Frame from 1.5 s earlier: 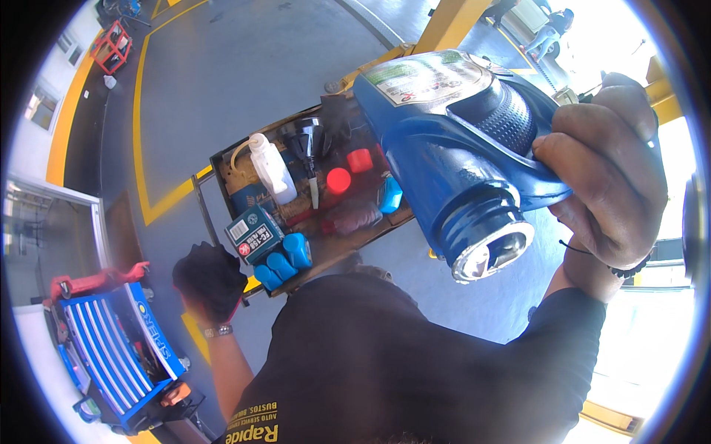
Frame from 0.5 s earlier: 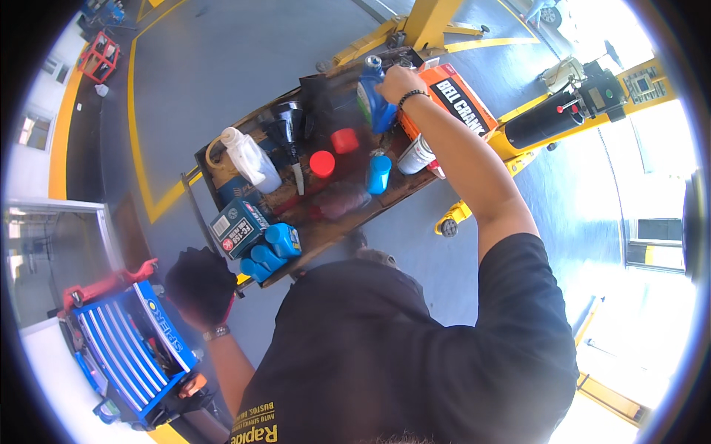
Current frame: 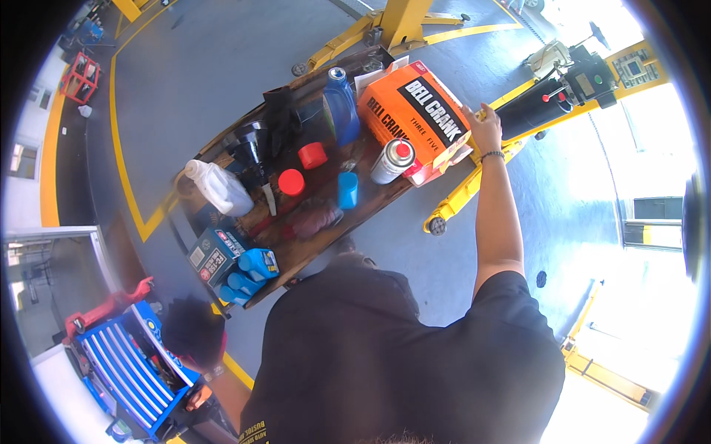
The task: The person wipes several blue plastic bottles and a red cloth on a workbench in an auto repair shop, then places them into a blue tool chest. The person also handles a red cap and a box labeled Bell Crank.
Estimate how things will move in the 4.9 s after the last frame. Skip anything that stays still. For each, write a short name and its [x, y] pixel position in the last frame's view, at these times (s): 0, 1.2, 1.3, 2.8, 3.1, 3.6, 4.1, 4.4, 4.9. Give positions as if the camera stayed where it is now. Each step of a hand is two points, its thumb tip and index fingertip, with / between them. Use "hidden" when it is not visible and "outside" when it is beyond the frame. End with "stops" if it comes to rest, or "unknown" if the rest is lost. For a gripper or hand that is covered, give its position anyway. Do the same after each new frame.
red cloth: [193, 331] [242, 285] [251, 265] [214, 251] stops
aerosol spray can: [392, 162] [392, 162] [392, 162] [392, 162] [394, 164] [310, 121] [264, 148] [265, 150] [282, 143]
round red cap: [291, 182] [291, 182] [291, 182] [291, 182] [291, 182] [291, 182] [291, 182] [291, 182] [252, 146]
left hand: [199, 313]/[180, 306] [238, 274]/[227, 256] [215, 272]/[228, 244] [398, 191]/[368, 163] [403, 173]/[376, 155] [322, 134]/[265, 129] [277, 151]/[239, 147] [287, 153]/[243, 152] [271, 150]/[246, 144]
right hand: [463, 106]/[482, 106] [320, 221]/[303, 180] [274, 282]/[246, 245] [487, 129]/[485, 124] [459, 103]/[456, 104] [460, 93]/[458, 91] [468, 120]/[469, 110] [421, 143]/[416, 129] [464, 129]/[462, 118]

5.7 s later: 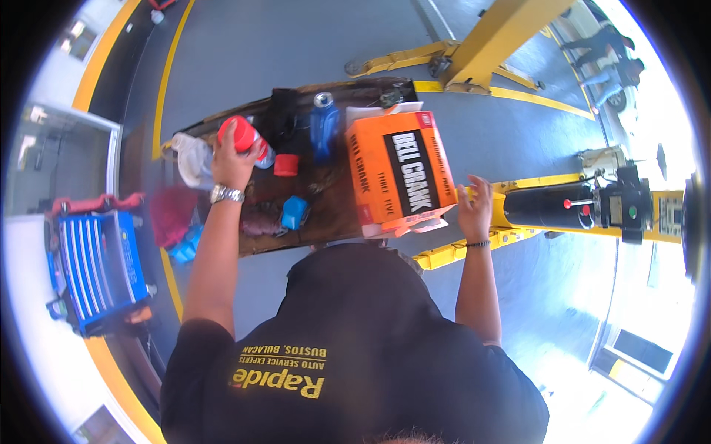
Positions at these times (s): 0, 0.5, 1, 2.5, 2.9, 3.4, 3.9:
orange Bell Crank box: [400, 170] [396, 169] [377, 173] [382, 168] stops
left hand: [257, 143]/[233, 121] [345, 187]/[331, 168] [339, 184]/[344, 181] [342, 184]/[349, 179] [341, 179]/[354, 175] [348, 186]/[345, 174] [344, 183]/[345, 176]
right hand: [460, 188]/[467, 180] [444, 160]/[429, 160] [413, 168]/[414, 162] [418, 170]/[407, 171] [413, 167]/[405, 168] [426, 173]/[418, 171] [423, 176]/[417, 171]

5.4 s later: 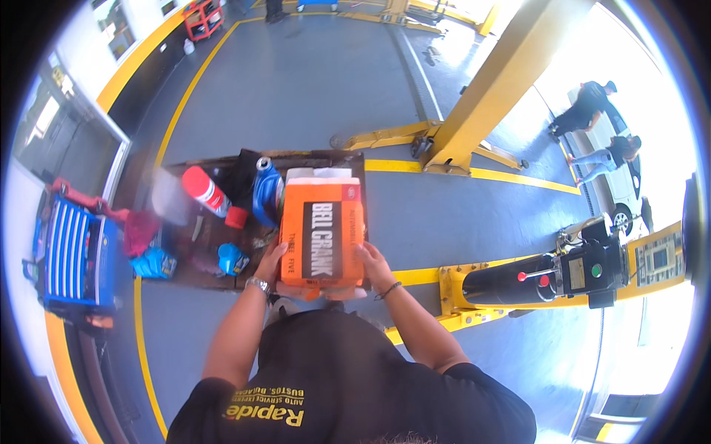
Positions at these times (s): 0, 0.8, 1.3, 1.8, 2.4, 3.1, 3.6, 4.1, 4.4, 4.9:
red cloth: [140, 232] [140, 232] [140, 232] [140, 232] [140, 232] [140, 232] [140, 232] [159, 223] [280, 240] [279, 238]
left hand: [285, 243]/[286, 232] [295, 238]/[296, 230] [292, 244]/[297, 237] [271, 238]/[290, 237] [281, 238]/[280, 240] [283, 257]/[269, 235] [147, 216]/[144, 211] [159, 229]/[151, 229] [274, 256]/[270, 249] [287, 253]/[275, 241]
right hand: [357, 245]/[354, 241] [370, 241]/[362, 240] [366, 244]/[361, 243] [340, 240]/[349, 237] [340, 236]/[352, 239] [368, 240]/[361, 242] [355, 244]/[355, 243] [349, 241]/[354, 242] [332, 242]/[340, 242] [312, 213]/[309, 223]

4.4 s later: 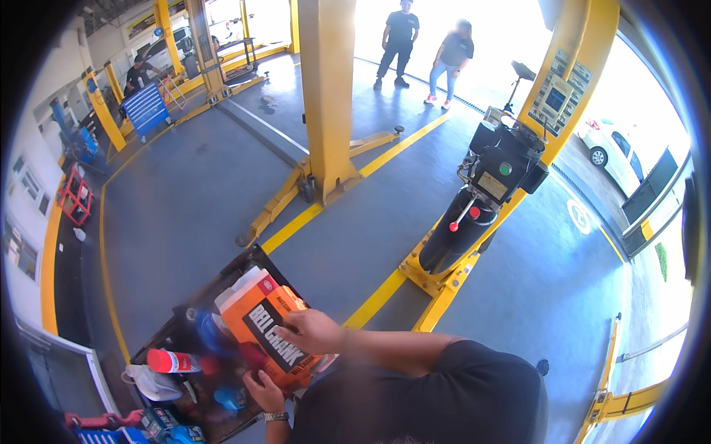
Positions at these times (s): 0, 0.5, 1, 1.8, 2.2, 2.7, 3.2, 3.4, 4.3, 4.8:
red cloth: [252, 357] [251, 356] [248, 355] [234, 349] [268, 378] [260, 349] [241, 315] [245, 330] [262, 351] [260, 343]
orange Bell Crank box: [272, 331] [275, 330] [271, 330] [269, 330] [274, 331] [278, 327] [279, 326] [278, 328] [287, 325] [283, 323]
left hand: [257, 372]/[251, 370] [264, 363]/[249, 361] [261, 363]/[246, 359] [227, 349]/[241, 338] [259, 379]/[262, 370] [266, 359]/[250, 350] [250, 324]/[227, 320] [255, 340]/[239, 334] [269, 356]/[263, 348] [269, 350]/[256, 346]
right hand: [282, 334]/[290, 327] [253, 323]/[259, 331] [276, 324]/[284, 309] [292, 323]/[295, 309] [296, 323]/[295, 311] [302, 319]/[301, 310] [304, 319]/[303, 308] [302, 321]/[303, 306] [315, 314]/[309, 304] [317, 303]/[313, 296]

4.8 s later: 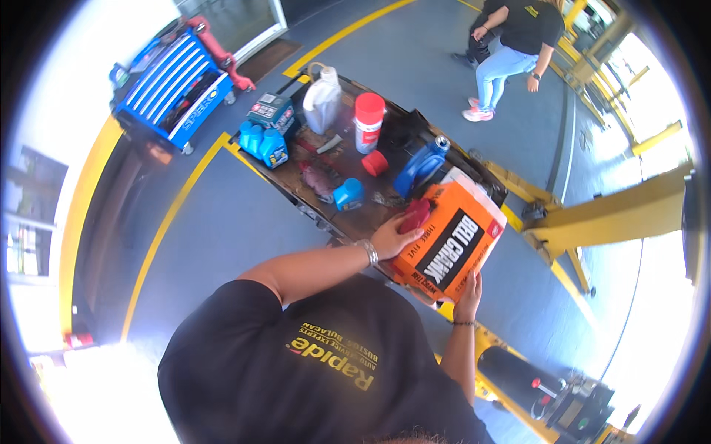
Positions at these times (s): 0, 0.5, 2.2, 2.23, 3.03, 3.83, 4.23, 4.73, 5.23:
red cloth: [416, 215] [440, 254] [465, 338] [465, 337] [384, 242] [365, 243] [382, 273] [379, 258] [378, 264]
orange Bell Crank box: [448, 240] [434, 233] stops
bunch of three light blue bottles: [263, 143] [263, 143] [263, 143] [263, 143] [263, 143] [261, 141] [262, 148] [246, 197] [204, 231]
left hand: [420, 232]/[413, 213] [353, 131]/[344, 112] [471, 260]/[511, 239] [473, 264]/[513, 241] [275, 192]/[256, 164] [273, 156]/[251, 122] [256, 163]/[253, 119] [223, 212]/[241, 156] [192, 251]/[200, 198]
right hand: [473, 271]/[476, 263] [439, 258]/[447, 242] [485, 353]/[487, 327] [486, 353]/[488, 326] [410, 236]/[389, 225] [388, 238]/[376, 221] [403, 273]/[388, 257] [396, 260]/[390, 249] [369, 223]/[391, 205]

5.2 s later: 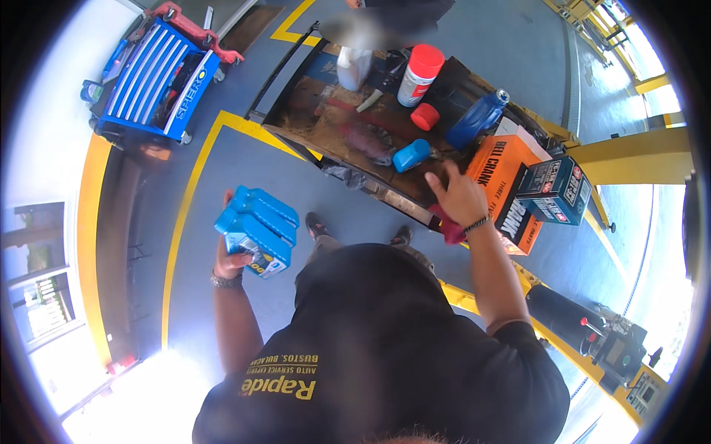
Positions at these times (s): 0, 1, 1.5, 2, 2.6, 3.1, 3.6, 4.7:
dark blue oil bottle: [478, 120] [478, 120] [478, 120] [478, 120] [478, 120] [486, 135] [473, 164] [455, 170]
red cloth: [449, 224] [520, 269] [568, 236] [552, 209] [478, 168] [474, 172] [460, 209] [380, 189]
bunch of three light blue bottles: [258, 230] [224, 198] [243, 181] [239, 192] [228, 196] [233, 192] [238, 188] [239, 171]
small light blue bottle: [412, 154] [500, 213] [543, 180] [530, 176] [534, 171] stops
left hand: [249, 259]/[236, 191] [214, 219]/[226, 167] [230, 199]/[247, 148] [227, 211]/[237, 161] [220, 219]/[222, 171] [221, 214]/[227, 164] [224, 211]/[236, 157] [223, 202]/[237, 141]
right hand: [434, 183]/[451, 161] [527, 226]/[527, 203] [573, 190]/[571, 172] [551, 168]/[545, 157] [484, 121]/[502, 140] [494, 144]/[503, 159] [477, 175]/[488, 192] [395, 142]/[376, 149]

